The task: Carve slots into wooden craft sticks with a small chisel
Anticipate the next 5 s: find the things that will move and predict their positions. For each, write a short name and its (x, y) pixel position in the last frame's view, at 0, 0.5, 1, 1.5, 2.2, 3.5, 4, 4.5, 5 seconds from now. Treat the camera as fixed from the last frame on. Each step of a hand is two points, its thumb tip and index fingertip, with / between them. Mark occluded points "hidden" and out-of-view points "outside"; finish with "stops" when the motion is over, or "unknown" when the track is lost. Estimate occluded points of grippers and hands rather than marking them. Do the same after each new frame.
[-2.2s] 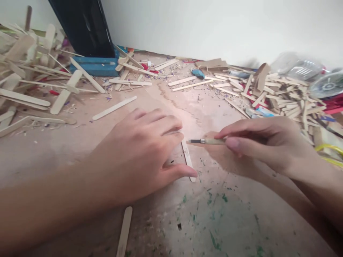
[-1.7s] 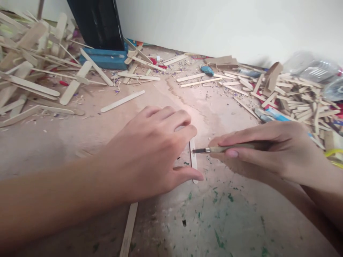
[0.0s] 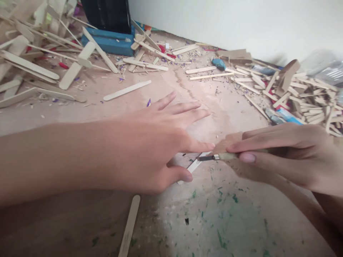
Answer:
small wooden-handled chisel: (236, 155) (236, 154) (237, 152) (234, 152) (233, 154) (232, 157) (245, 155) (295, 117) outside
wooden craft stick: (195, 164) (195, 164) (196, 163) (195, 164) (195, 164) (194, 165) (196, 165) (208, 170) (219, 171)
left hand: (189, 171)/(211, 154) (190, 171)/(215, 152) (189, 172)/(214, 152) (191, 174)/(214, 151) (191, 174)/(210, 152) (191, 172)/(213, 152) (192, 176)/(214, 150) (213, 147)/(211, 139) (215, 147)/(204, 158)
right hand: (234, 158)/(225, 154) (233, 155)/(223, 151) (235, 152)/(225, 149) (233, 152)/(223, 147) (234, 159)/(224, 149) (232, 161)/(226, 151) (240, 155)/(236, 149) (301, 115)/(283, 109) (336, 96)/outside

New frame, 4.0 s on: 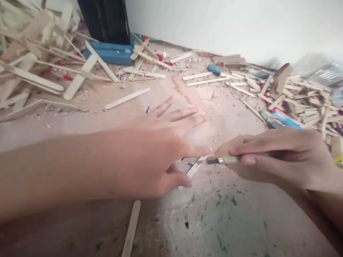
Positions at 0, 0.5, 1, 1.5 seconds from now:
small wooden-handled chisel: (240, 158) (285, 122) (338, 101) outside
wooden craft stick: (195, 168) (206, 173) (216, 174) (202, 170)
left hand: (191, 179)/(212, 153) (209, 152)/(209, 142) (211, 151)/(202, 161) (186, 161)/(193, 175)
right hand: (236, 159)/(231, 153) (290, 120)/(274, 114) (322, 102)/(342, 81) (299, 128)/(299, 135)

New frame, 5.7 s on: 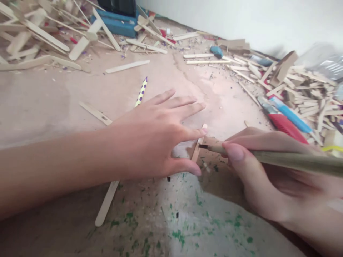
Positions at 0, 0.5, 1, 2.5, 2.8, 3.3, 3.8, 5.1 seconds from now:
small wooden-handled chisel: (268, 157) (266, 152) (264, 147) (311, 136) (280, 148) (263, 152) hidden (239, 144)
wooden craft stick: (198, 146) (198, 146) (199, 146) (199, 142) (199, 145) (193, 142) (194, 151) (193, 152)
left hand: (200, 167)/(202, 134) (199, 172)/(205, 133) (198, 170)/(205, 132) (179, 131)/(183, 150) (175, 131)/(181, 150) (174, 133)/(173, 147) (173, 141)/(174, 154) (202, 168)/(189, 138)

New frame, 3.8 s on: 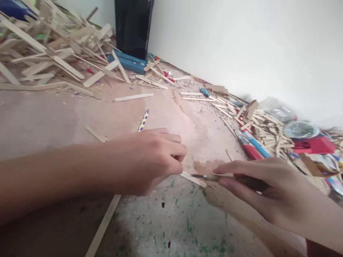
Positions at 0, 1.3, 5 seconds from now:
left hand: (169, 166)/(169, 179) (193, 192)/(183, 163) (189, 194)/(185, 159)

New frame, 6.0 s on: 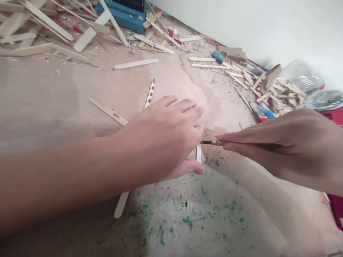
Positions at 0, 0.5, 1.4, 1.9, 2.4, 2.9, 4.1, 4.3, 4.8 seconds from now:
small wooden-handled chisel: (241, 144) (241, 160) (237, 144) (233, 144) (236, 146) (239, 147) hidden hidden (237, 147)
right hand: (227, 146)/(216, 149) (235, 157)/(223, 164) (223, 146)/(212, 144) (221, 149)/(212, 146) unknown

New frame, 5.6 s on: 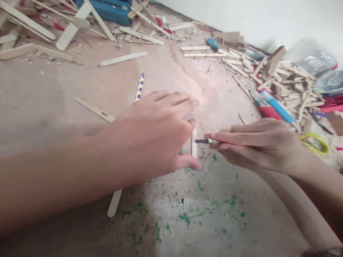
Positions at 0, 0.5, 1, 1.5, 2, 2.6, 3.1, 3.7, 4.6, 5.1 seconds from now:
small wooden-handled chisel: (229, 143) (230, 142) (230, 143) (230, 144) (236, 139) (231, 139) (229, 138) (229, 138) (230, 137) (228, 139)
right hand: (222, 148)/(205, 139) (223, 148)/(205, 137) (222, 147)/(205, 139) (222, 149)/(208, 138) (225, 141)/(210, 136) (220, 142)/(206, 136) (220, 140)/(206, 131) (220, 140)/(207, 131) (219, 139)/(207, 131) (218, 143)/(209, 132)

